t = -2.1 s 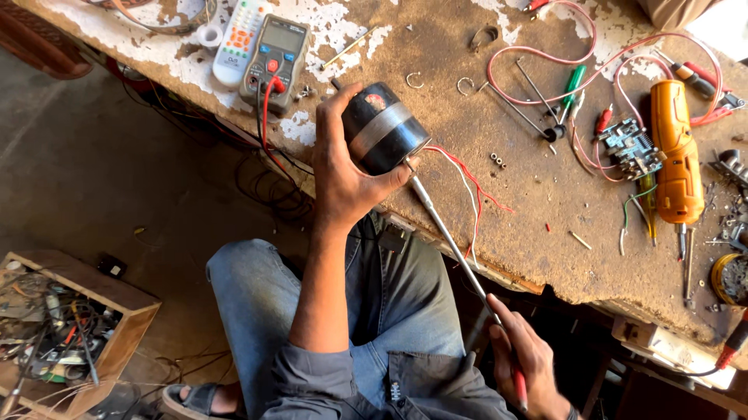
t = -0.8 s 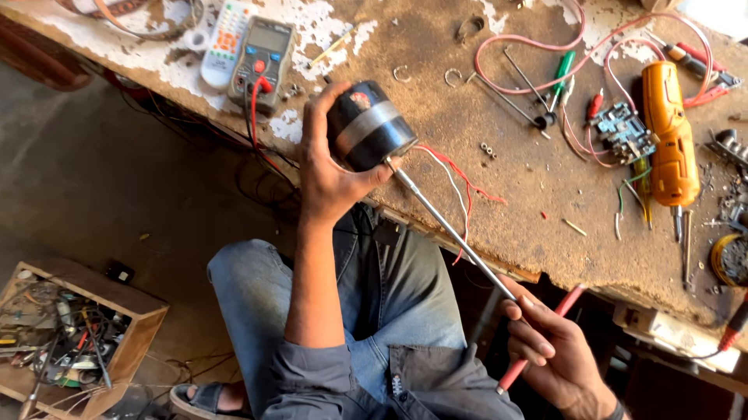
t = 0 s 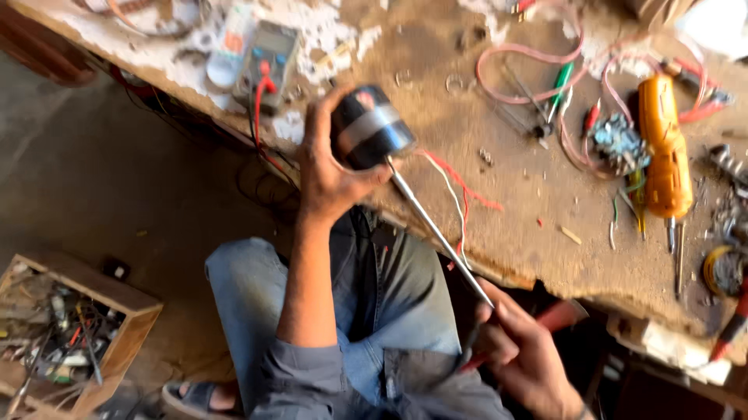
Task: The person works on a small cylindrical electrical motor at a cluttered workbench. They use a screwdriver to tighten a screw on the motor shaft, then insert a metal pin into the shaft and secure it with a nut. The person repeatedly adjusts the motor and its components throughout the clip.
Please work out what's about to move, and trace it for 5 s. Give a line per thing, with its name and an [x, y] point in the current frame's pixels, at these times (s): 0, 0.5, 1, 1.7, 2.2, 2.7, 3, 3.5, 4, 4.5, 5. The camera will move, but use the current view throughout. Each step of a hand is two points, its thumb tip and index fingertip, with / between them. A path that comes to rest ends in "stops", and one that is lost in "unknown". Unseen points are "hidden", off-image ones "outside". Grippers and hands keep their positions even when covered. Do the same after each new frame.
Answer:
black cylindrical motor with wires: [369, 126] [356, 130] [334, 128] [364, 130] [366, 129] [367, 135] [368, 133] [365, 132] [368, 128] stops
red T-handle socket wrench: [446, 247] [542, 227] [506, 143] [502, 103] stops
long thin brass-coloured bolt: [333, 54] [333, 54] [333, 54] [333, 54] [333, 54] [333, 54] [333, 54] [333, 54] [333, 54] [333, 54] [383, 76]
left hand: [403, 157]/[352, 80] [374, 170]/[321, 75] [328, 164]/[294, 101] [347, 165]/[324, 92] [382, 159]/[328, 107] [403, 167]/[334, 123] [403, 166]/[334, 126] [403, 163]/[333, 124] [403, 161]/[330, 125] [308, 132]/[297, 139] [311, 49]/[309, 51]
right hand: [497, 305]/[481, 284] [591, 297]/[578, 271] [535, 240]/[523, 160] [416, 155]/[417, 140] [415, 148]/[415, 138] [412, 155]/[418, 158] [415, 136]/[421, 172] [410, 159]/[415, 143] [420, 139]/[423, 128] [500, 72]/[502, 68] [472, 92]/[475, 88]

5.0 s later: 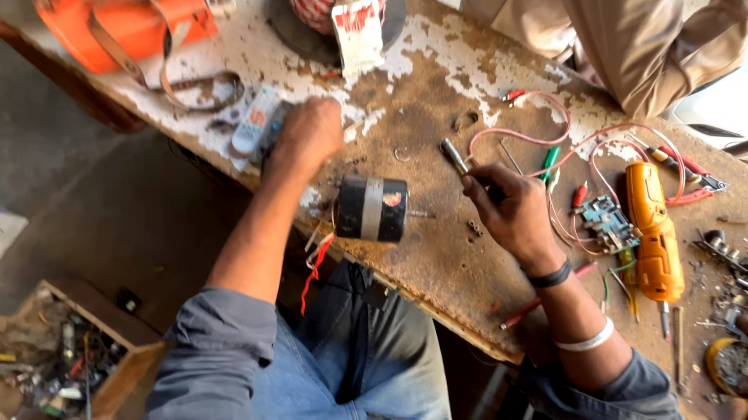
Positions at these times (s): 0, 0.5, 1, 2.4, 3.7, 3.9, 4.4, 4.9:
long thin brass-coloured bolt: [387, 158] [444, 201] [444, 233] [436, 230] [419, 239] [415, 236] [412, 233] [413, 230]
left hand: [330, 133]/[328, 134] [441, 230]/[439, 225] [355, 253]/[343, 241] [347, 234]/[328, 208] [341, 231]/[329, 219] [341, 233]/[330, 218] [338, 234]/[335, 223] [338, 233]/[337, 227]
right hand: [466, 182]/[469, 177] [446, 250]/[438, 232] [477, 247]/[474, 244] [474, 246]/[467, 238] [439, 247]/[436, 245] [425, 249]/[419, 234] [417, 245]/[415, 239] [415, 240]/[418, 227]

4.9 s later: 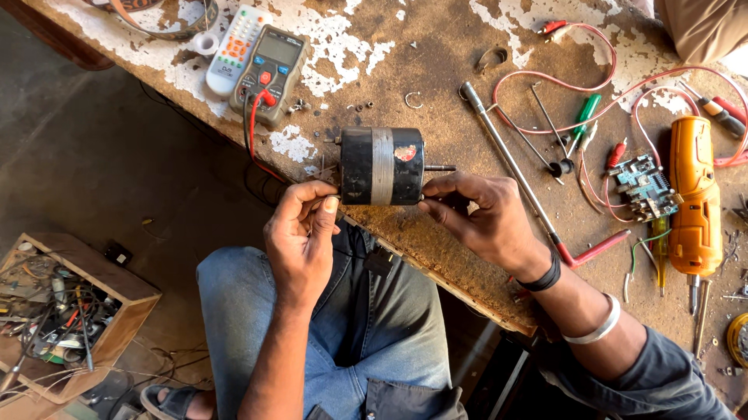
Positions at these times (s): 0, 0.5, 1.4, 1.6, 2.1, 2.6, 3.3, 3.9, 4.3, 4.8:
black cylindrical motor with wires: [382, 167] [382, 163] [379, 152] [380, 156] [388, 152] [370, 171] [377, 162] [385, 157] [382, 163] [364, 176]
small metal nut: [491, 182] [491, 182] [491, 182] [491, 182] [491, 182] [491, 182] [465, 180] [437, 178] [430, 189] hidden
left hand: [333, 200]/[332, 191] [337, 200]/[332, 187] [400, 233]/[398, 213] [398, 222]/[393, 203] [427, 150]/[404, 107] [397, 144]/[364, 122] [400, 137]/[366, 119] [429, 187]/[372, 112] [417, 200]/[374, 111] [393, 218]/[360, 113]
right hand: [424, 210]/[427, 195] [429, 205]/[431, 192] [425, 205]/[426, 145] [421, 229]/[423, 150] [417, 218]/[431, 148] [529, 157]/[527, 147] [494, 176]/[504, 172] [446, 192]/[451, 177] [444, 201]/[444, 187] [439, 215]/[433, 201]

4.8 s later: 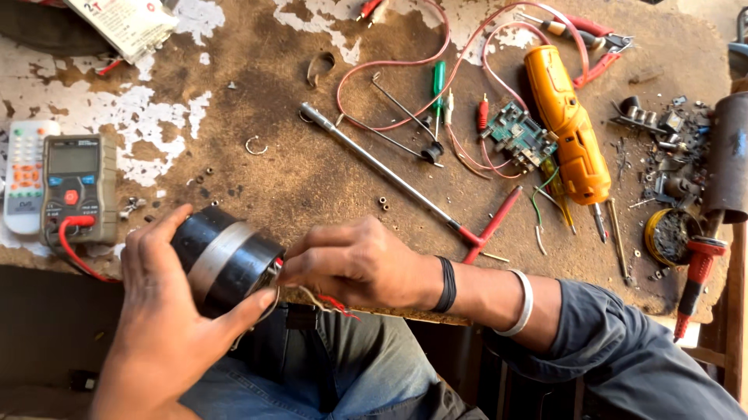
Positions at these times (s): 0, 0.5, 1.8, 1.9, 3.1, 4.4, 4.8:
small metal nut: [382, 201] [382, 201] hidden hidden hidden [310, 226] [315, 225]
left hand: [271, 296]/[180, 207] [269, 291]/[181, 211] [276, 263]/[152, 226] [275, 261]/[151, 225] [274, 244]/[158, 221] [276, 247]/[166, 221] [285, 254]/[166, 216]
right hand: [305, 286]/[288, 278] [306, 299]/[279, 287] [300, 266]/[284, 246] [300, 269]/[283, 247] [374, 213]/[378, 199] [301, 248]/[299, 233] [306, 234]/[303, 228]

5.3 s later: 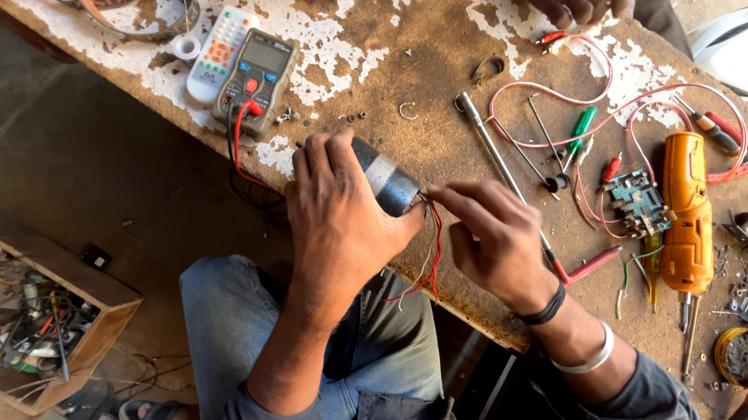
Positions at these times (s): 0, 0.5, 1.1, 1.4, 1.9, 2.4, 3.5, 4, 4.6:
black cylindrical motor with wires: [378, 175] [375, 177] [378, 173] [379, 170] [378, 173] [378, 173] [371, 171] [381, 176] [405, 180]
left hand: [423, 201]/[352, 129] [421, 202]/[352, 130] [419, 205]/[350, 133] [422, 203]/[350, 131] [422, 202]/[350, 131] [422, 202]/[351, 132] [419, 198]/[346, 118] [418, 170]/[342, 106] [418, 150]/[405, 129]
right hand: [462, 214]/[438, 189] [460, 213]/[441, 186] [457, 216]/[436, 197] [461, 213]/[435, 192] [464, 215]/[440, 197] [459, 217]/[435, 194] [448, 201]/[436, 180] [434, 190]/[443, 177] [532, 250]/[531, 230]

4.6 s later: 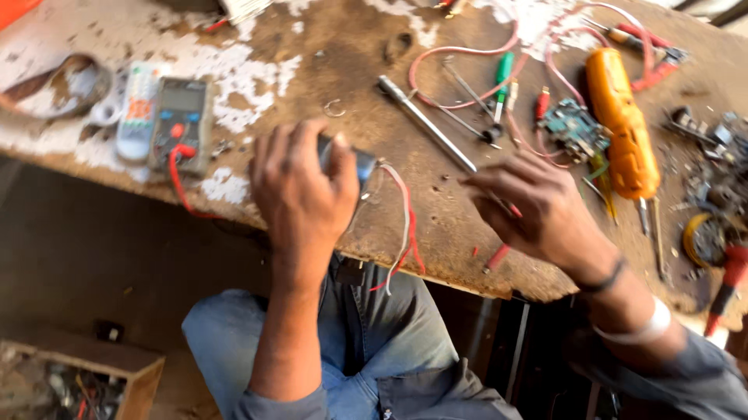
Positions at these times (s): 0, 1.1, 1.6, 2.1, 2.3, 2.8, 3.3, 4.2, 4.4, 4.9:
black cylindrical motor with wires: [337, 166] [329, 175] [335, 167] [338, 164] [335, 166] [332, 168] [330, 167] [326, 175] stops
red T-handle socket wrench: [456, 154] [487, 163] [500, 197] [484, 241] [477, 236] [490, 233] [492, 227] [491, 230] [479, 228] [475, 228]
left hand: [339, 136]/[323, 120] [359, 170]/[326, 137] [369, 198]/[321, 133] [371, 190]/[327, 132] [370, 191]/[326, 134] [369, 193]/[321, 131] [366, 193]/[319, 134] [363, 195]/[310, 137] [362, 193]/[307, 136] [358, 193]/[297, 130]
right hand: [476, 199]/[468, 180] [564, 244]/[572, 230] [586, 277]/[580, 256] [566, 311]/[559, 287] [558, 305]/[552, 280] [588, 344]/[664, 253] [594, 300]/[601, 269] [609, 301]/[592, 296] [600, 296]/[559, 296] [580, 304]/[572, 286]

